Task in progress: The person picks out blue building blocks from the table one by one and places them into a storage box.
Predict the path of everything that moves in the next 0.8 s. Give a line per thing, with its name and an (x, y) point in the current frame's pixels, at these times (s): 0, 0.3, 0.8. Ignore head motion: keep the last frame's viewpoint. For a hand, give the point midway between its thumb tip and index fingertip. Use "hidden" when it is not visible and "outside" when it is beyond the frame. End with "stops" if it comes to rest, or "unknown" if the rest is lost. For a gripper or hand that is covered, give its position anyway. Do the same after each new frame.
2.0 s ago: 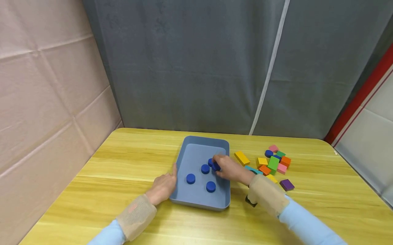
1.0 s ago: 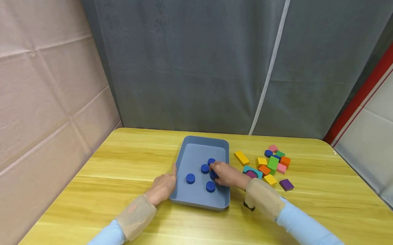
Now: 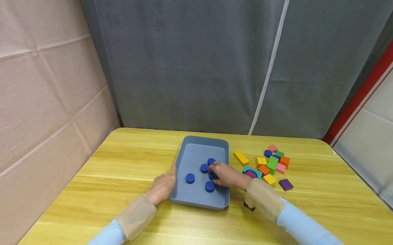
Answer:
right hand: (210, 178) (210, 178) (214, 170)

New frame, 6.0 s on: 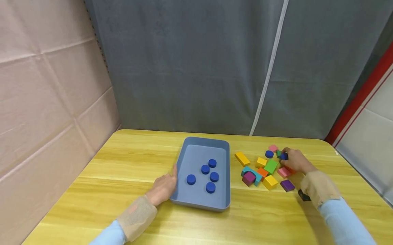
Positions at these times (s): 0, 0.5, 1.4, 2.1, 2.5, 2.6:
blue round block: (284, 156) (279, 150) (262, 142) (245, 141) (233, 141) (228, 141)
right hand: (283, 159) (278, 151) (260, 144) (242, 142) (230, 143) (227, 143)

